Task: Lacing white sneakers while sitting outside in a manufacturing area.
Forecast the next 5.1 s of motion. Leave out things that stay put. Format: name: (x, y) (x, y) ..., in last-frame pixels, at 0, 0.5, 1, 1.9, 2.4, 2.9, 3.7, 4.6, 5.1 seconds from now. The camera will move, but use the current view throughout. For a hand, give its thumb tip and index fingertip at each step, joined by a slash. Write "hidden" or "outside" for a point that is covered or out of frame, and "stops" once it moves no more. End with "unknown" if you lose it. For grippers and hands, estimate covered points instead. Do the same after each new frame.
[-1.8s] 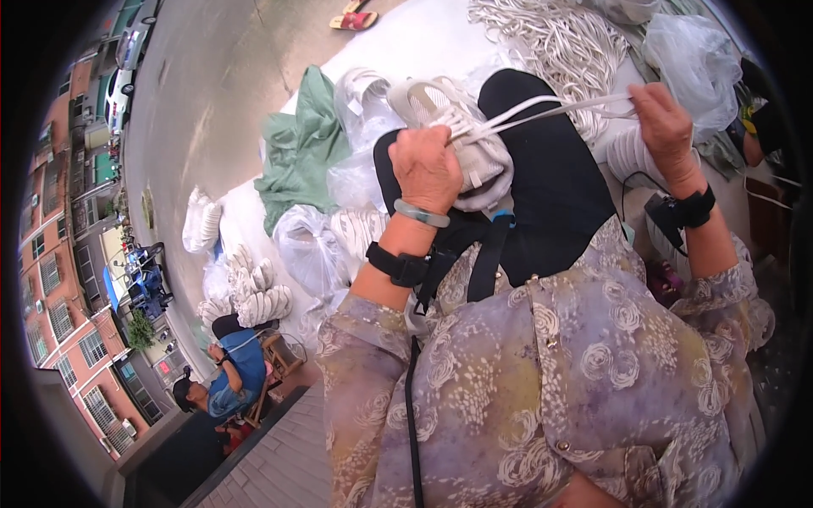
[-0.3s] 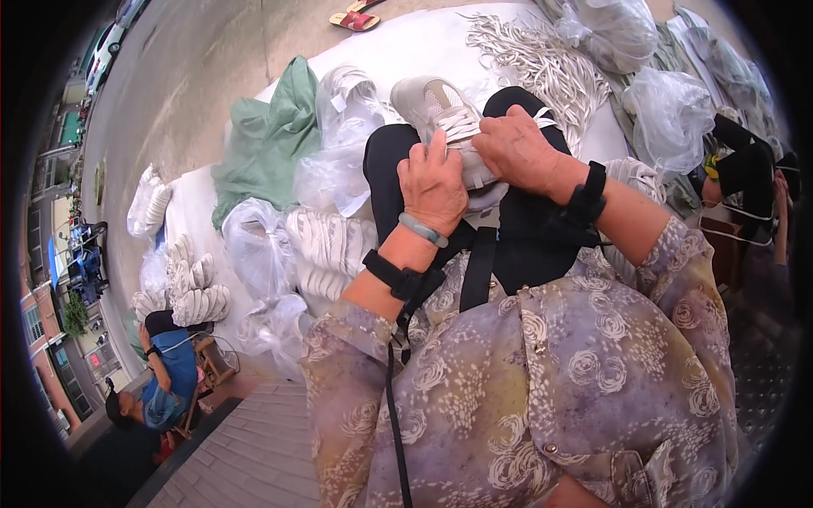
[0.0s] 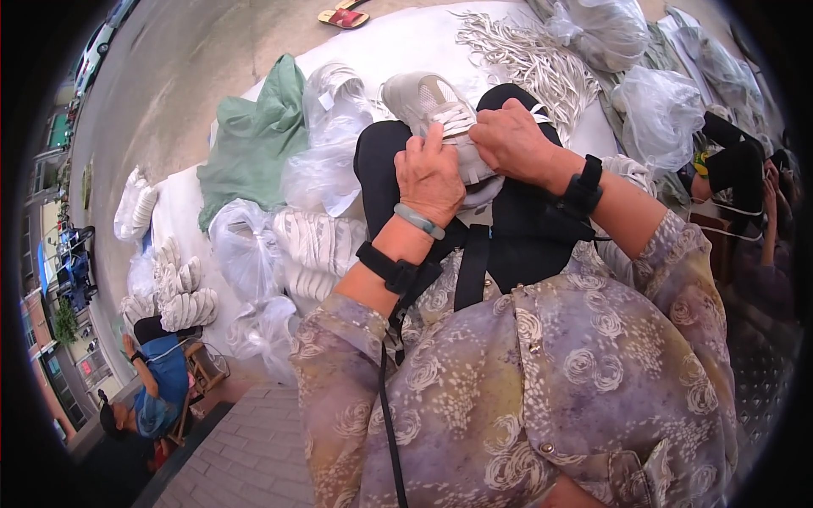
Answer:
white sneaker: (445, 124) (442, 120) (445, 119) (445, 124) (439, 121) (456, 139) stops
white shoelace: (455, 119) (450, 121) (454, 121) (451, 120) (444, 121) (468, 128) (472, 132) (449, 129) (456, 132)
left hand: (448, 165)/(449, 155) (443, 155)/(445, 149) (447, 155)/(452, 146) (444, 157)/(448, 141) (447, 152)/(447, 140) (445, 145)/(443, 141) (439, 148)/(434, 145) (417, 156)/(411, 147) (428, 161)/(418, 164)
right hand: (481, 145)/(484, 146) (467, 139)/(470, 139) (472, 143)/(478, 140) (474, 143)/(470, 134) (457, 147)/(457, 144) (525, 137)/(517, 135) (589, 135)/(594, 136) (488, 119)/(471, 107) (498, 135)/(492, 134)

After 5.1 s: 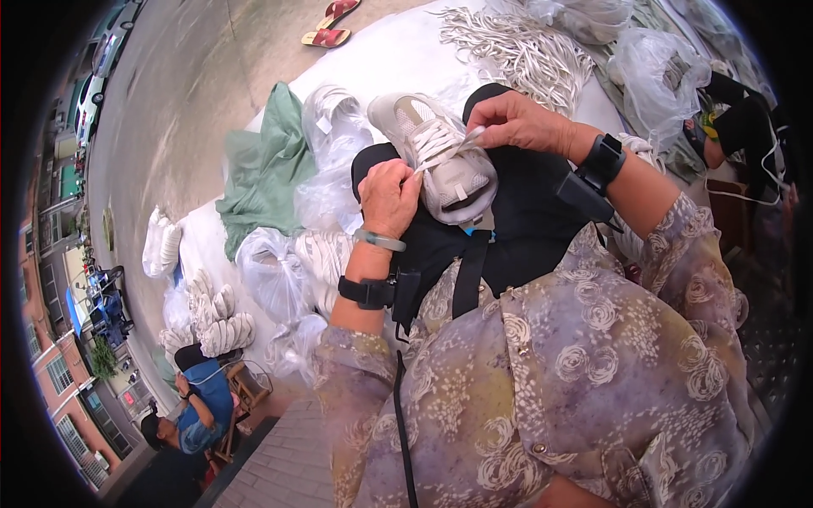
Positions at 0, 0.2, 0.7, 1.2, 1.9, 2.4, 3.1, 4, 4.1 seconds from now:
white sneaker: (440, 155) (440, 155) (440, 155) (440, 155) (440, 155) (429, 142) (430, 139) (428, 150) (428, 150)
left hand: (419, 177)/(411, 181) (417, 178)/(409, 183) (400, 184)/(395, 192) (321, 266)/(319, 269) (250, 266)/(257, 270) (459, 190)/(458, 186) (452, 185)/(446, 181) (383, 172)/(399, 179) (388, 174)/(405, 181)
right hand: (479, 143)/(474, 142) (483, 148)/(477, 149) (470, 115)/(469, 107) (514, 141)/(512, 134) (631, 37)/(626, 44) (467, 141)/(465, 150) (462, 141)/(463, 139) (436, 200)/(452, 199) (438, 203)/(455, 201)

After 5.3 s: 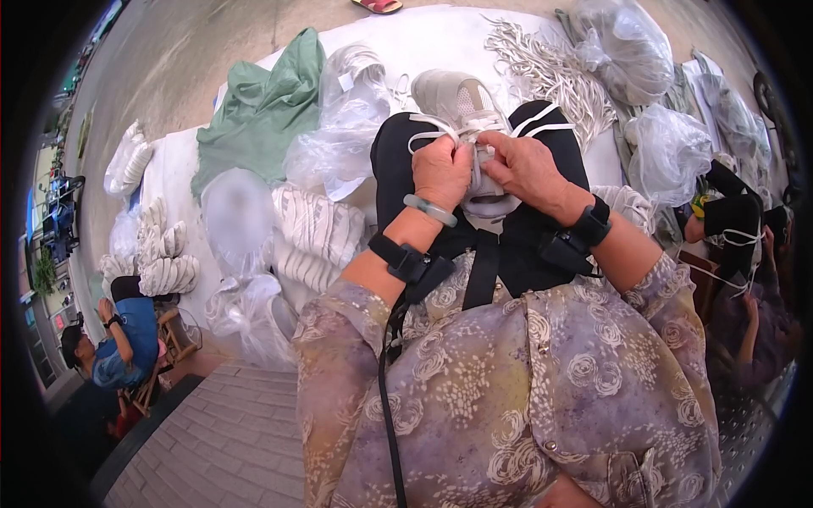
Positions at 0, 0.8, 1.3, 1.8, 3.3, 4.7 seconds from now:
white sneaker: (467, 127) (467, 123) (472, 137) (480, 124) (473, 143) (476, 142)
white shoelace: (470, 132) (474, 128) (480, 134) (509, 136) (463, 142) (480, 142)
left hand: (468, 144)/(458, 153) (461, 170)/(463, 153) (459, 165)/(463, 147) (496, 149)/(494, 141) (345, 264)/(342, 260) (419, 144)/(417, 139)
right hand: (490, 163)/(484, 144) (473, 158)/(475, 153) (535, 176)/(539, 172) (564, 194)/(571, 169) (521, 168)/(513, 143) (519, 140)/(523, 139)

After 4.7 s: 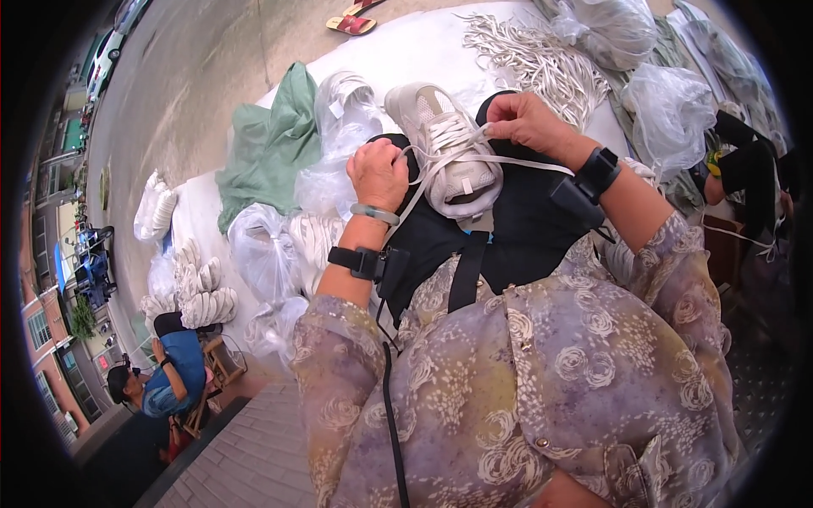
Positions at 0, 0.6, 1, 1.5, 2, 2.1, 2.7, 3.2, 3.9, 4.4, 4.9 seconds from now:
white shoelace: (452, 147) (448, 146) (448, 148) (451, 148) (454, 147) (454, 147) (455, 156) (452, 143) (455, 130) (452, 139) (444, 130)
left hand: (399, 160)/(397, 156) (383, 149)/(391, 155) (401, 145)/(410, 150) (432, 177)/(418, 168) (398, 242)/(399, 243) (386, 250)/(387, 249) (307, 291)/(307, 290) (392, 222)/(397, 233) (462, 171)/(462, 152) (442, 169)/(445, 168) (434, 160)/(438, 165)
right hand: (487, 137)/(491, 135) (506, 153)/(511, 146) (553, 144)/(555, 140) (623, 168)/(624, 155) (669, 174)/(665, 163) (677, 171)/(671, 159) (695, 159)/(688, 150) (558, 155)/(564, 170) (483, 131)/(487, 139) (493, 136)/(494, 141) (500, 125)/(510, 126)

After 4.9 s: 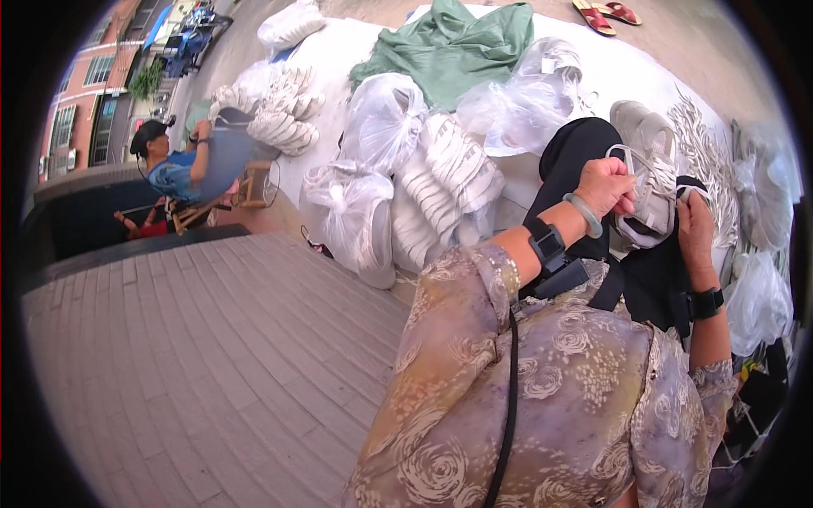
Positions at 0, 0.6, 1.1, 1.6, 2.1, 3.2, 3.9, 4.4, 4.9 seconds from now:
white sneaker: (645, 171) (646, 178) (646, 177) (648, 175) (648, 171) (652, 171) (644, 175) (663, 169) (645, 147)
white shoelace: (650, 165) (655, 175) (652, 175) (656, 174) (659, 173) (652, 181) (657, 175) (671, 174) (660, 159)
left hand: (634, 178)/(632, 183) (629, 183)/(629, 182) (628, 180)/(623, 178) (633, 182)/(632, 178) (633, 210)/(639, 182) (633, 193)/(640, 181) (632, 167)/(630, 161) (650, 186)/(655, 179) (667, 201)/(666, 194)
right hand: (682, 200)/(686, 206) (671, 207)/(678, 215) (660, 213)/(671, 219) (658, 211)/(669, 217) (666, 207)/(673, 212) (696, 267)/(701, 272) (677, 251)/(689, 234) (659, 222)/(679, 200) (674, 208)/(676, 210)

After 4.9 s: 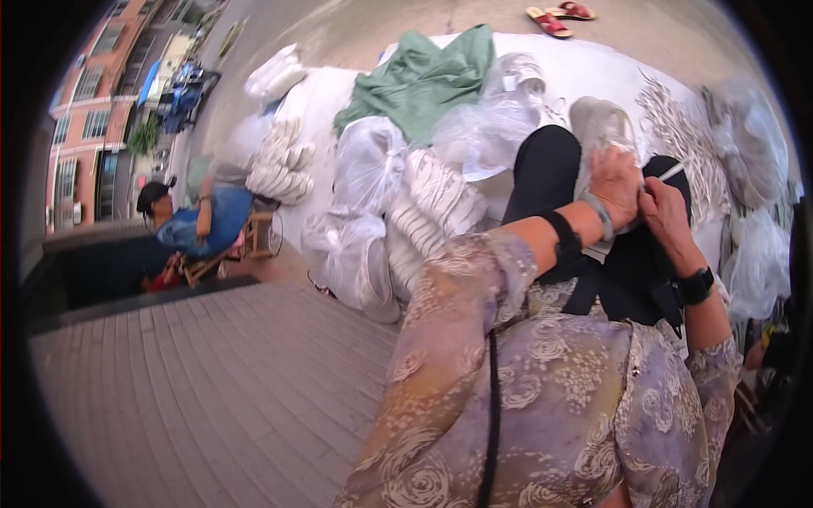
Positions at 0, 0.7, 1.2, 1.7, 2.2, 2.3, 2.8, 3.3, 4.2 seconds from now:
white sneaker: (605, 140) (604, 144) (608, 168) (606, 168) (610, 169) (610, 172) (610, 172) (610, 172) (613, 160)
white shoelace: (620, 147) (621, 154) (596, 165) (613, 162) (615, 166) (616, 169) (621, 171) (621, 169) (616, 161)
left hand: (636, 187)/(634, 181) (630, 198)/(632, 180) (443, 203)/(440, 200) (579, 172)/(572, 156) (577, 181)/(576, 176) (571, 191)/(570, 184) (475, 169)/(475, 167) (561, 211)/(559, 217) (615, 211)/(619, 186)
right hand: (644, 192)/(648, 194) (647, 197)/(643, 185) (638, 202)/(638, 186) (635, 180)/(637, 190) (644, 217)/(650, 206) (651, 227)/(656, 217) (721, 242)/(724, 237) (644, 215)/(641, 227) (639, 184)/(635, 183)

